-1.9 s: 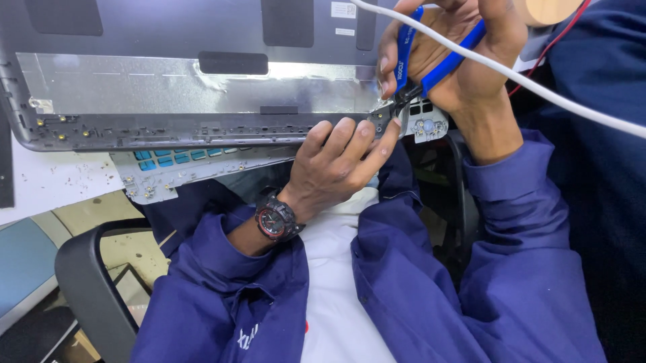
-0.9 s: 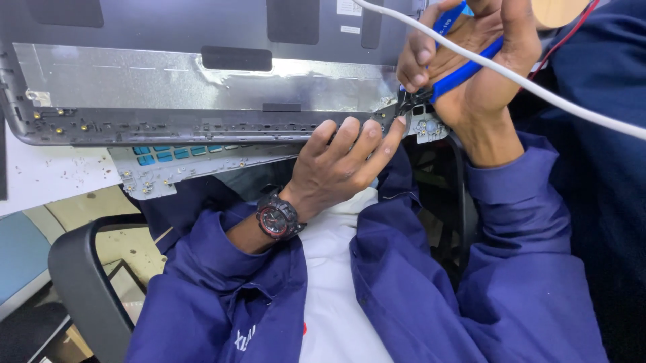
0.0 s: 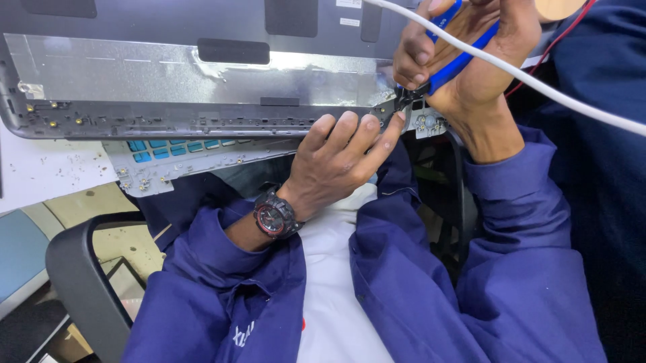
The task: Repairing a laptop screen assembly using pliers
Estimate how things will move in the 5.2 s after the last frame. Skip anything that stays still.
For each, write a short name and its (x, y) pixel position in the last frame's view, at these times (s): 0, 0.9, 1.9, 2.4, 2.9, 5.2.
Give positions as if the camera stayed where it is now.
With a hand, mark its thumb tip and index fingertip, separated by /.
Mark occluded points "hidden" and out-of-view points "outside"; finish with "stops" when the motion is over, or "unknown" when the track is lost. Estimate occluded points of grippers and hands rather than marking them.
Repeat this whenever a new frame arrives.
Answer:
blue-handled cutting pliers: (432, 65) (428, 67) (438, 62) (475, 61) (506, 100) (498, 23)
gray laptop screen back cover: (202, 15) (200, 17) (204, 17) outside outside outside
left hand: (389, 123)/(401, 116) (377, 126)/(402, 114) (375, 123)/(404, 111) (392, 138)/(398, 106) (372, 116)/(399, 99) (412, 120)/(434, 99)
right hand: outside/(434, 18) outside/(429, 16) outside/(465, 27) outside (603, 44)/(524, 27) outside

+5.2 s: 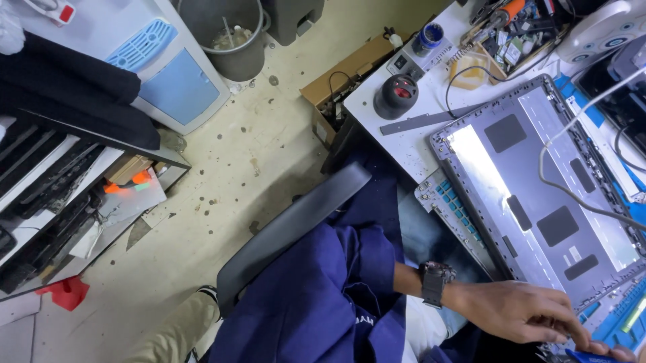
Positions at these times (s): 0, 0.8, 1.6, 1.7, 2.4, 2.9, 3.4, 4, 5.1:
blue-handled cutting pliers: (585, 357) (596, 351) (567, 348) (568, 350) (568, 350) (558, 350) (559, 348) (567, 348) outside
tiny brass threaded insert: hidden hidden hidden hidden (570, 310) (571, 318) (565, 316) (575, 316) (570, 330)
left hand: (558, 337)/(585, 341) (579, 318)/(591, 315) (575, 316)/(597, 314) (576, 310)/(597, 312) (567, 312)/(572, 301) (565, 317)/(577, 305) (559, 315)/(566, 303) (568, 309)/(579, 306) (577, 327)/(584, 323)
right hand: outside/(636, 351) outside (537, 342)/(555, 310) (532, 346)/(552, 310) (543, 336)/(575, 326) (537, 329)/(553, 329) (540, 328)/(555, 332) (547, 334)/(586, 327) (562, 334)/(556, 332)

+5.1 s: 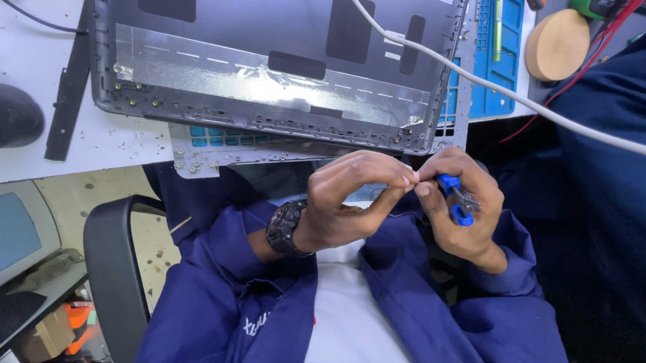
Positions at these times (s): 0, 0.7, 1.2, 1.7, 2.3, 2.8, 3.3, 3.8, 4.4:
blue-handled cutting pliers: (457, 200) (444, 210) (460, 185) (491, 183) (465, 186) (463, 184) (455, 171) (454, 174) (457, 182)
tiny brass threaded insert: (416, 182) (409, 182) (413, 186) (440, 181) (429, 180) (424, 177) (420, 175) (417, 173) (422, 166)
left hand: (414, 182)/(410, 185) (405, 179)/(398, 181) (407, 177)/(397, 184) (425, 181)/(438, 182) (423, 176)/(427, 187) (425, 179)/(424, 191) (429, 157)/(407, 195) (415, 160)/(396, 192) (428, 165)/(402, 192)
right hand: (418, 183)/(417, 176) (409, 181)/(413, 180) (415, 178)/(413, 181) (445, 174)/(439, 176) (425, 178)/(420, 178) (426, 170)/(422, 175) (424, 165)/(415, 174) (424, 172)/(414, 169) (424, 166)/(419, 165)

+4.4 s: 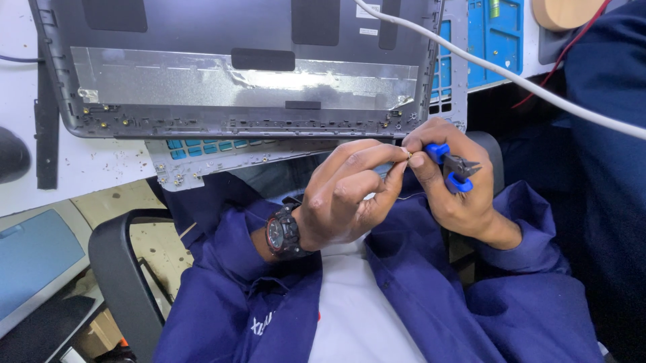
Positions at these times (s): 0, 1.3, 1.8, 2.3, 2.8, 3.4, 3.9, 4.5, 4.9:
blue-handled cutting pliers: (451, 166) (448, 168) (448, 163) (452, 153) (452, 143) (447, 157) (450, 158) (433, 166) (457, 154)
left hand: (410, 154)/(381, 188) (401, 153)/(372, 193) (410, 152)/(386, 192) (412, 155)/(385, 198) (409, 158)/(383, 183) (412, 159)/(389, 200) (420, 171)/(410, 198) (423, 180)/(407, 205) (353, 146)/(343, 172)
right hand: (413, 152)/(409, 151) (412, 156)/(410, 161) (410, 149)/(410, 165) (411, 161)/(411, 175) (410, 158)/(405, 169) (407, 151)/(403, 153) (417, 150)/(421, 166) (408, 171)/(412, 180) (415, 157)/(416, 164)

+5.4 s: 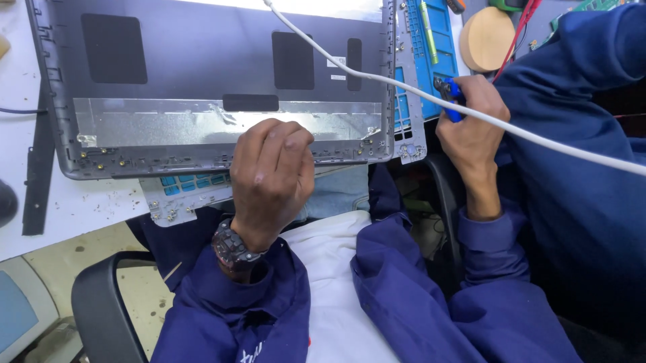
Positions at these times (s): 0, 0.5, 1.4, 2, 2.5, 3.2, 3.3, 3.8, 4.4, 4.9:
blue-handled cutting pliers: (452, 98) (450, 91) (473, 96) (450, 163) (395, 210) (436, 114) (422, 134) (411, 153) (400, 149) (394, 148)
left hand: (300, 137)/(310, 135) (295, 136)/(307, 138) (297, 140)/(307, 142) (341, 169)/(348, 172) (364, 183)/(363, 177) (358, 166)/(353, 154) (357, 164)/(350, 154) (356, 161)/(353, 144) (353, 159)/(347, 149) (356, 161)/(348, 149)
right hand: (453, 98)/(452, 87) (454, 96)/(453, 81) (463, 90)/(459, 99) (427, 143)/(420, 146) (378, 196)/(377, 178) (438, 115)/(435, 96) (424, 137)/(417, 108) (392, 156)/(404, 129) (415, 146)/(393, 127) (411, 138)/(390, 125)

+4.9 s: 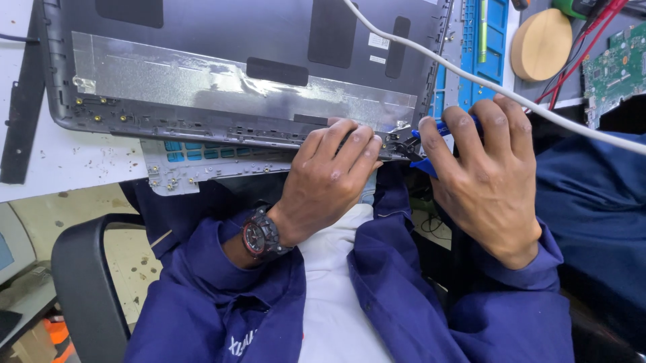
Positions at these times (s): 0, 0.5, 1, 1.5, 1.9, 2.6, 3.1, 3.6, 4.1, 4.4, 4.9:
blue-handled cutting pliers: (428, 147) (419, 147) (434, 148) (433, 193) (444, 214) (443, 165) (441, 165) (435, 171) stops
gray laptop screen back cover: (257, 16) (254, 30) (256, 36) (272, 29) (272, 29) (262, 41) (259, 40) (259, 42) (257, 44) (257, 49) (256, 52)
left hand: (383, 155)/(376, 140) (380, 152)/(374, 140) (385, 153)/(376, 137) (414, 191)/(413, 176) (407, 199)/(408, 198) (376, 148)/(363, 149) (374, 148)/(362, 149) (371, 146)/(362, 149) stops
right hand: (448, 139)/(429, 122) (430, 127)/(421, 120) (457, 134)/(443, 120) (432, 264)/(430, 152) (430, 284)/(526, 156) (414, 181)/(480, 143) (412, 184)/(479, 143) (404, 192)/(474, 156) (402, 185)/(473, 155) (403, 183)/(463, 151) (404, 197)/(454, 158)

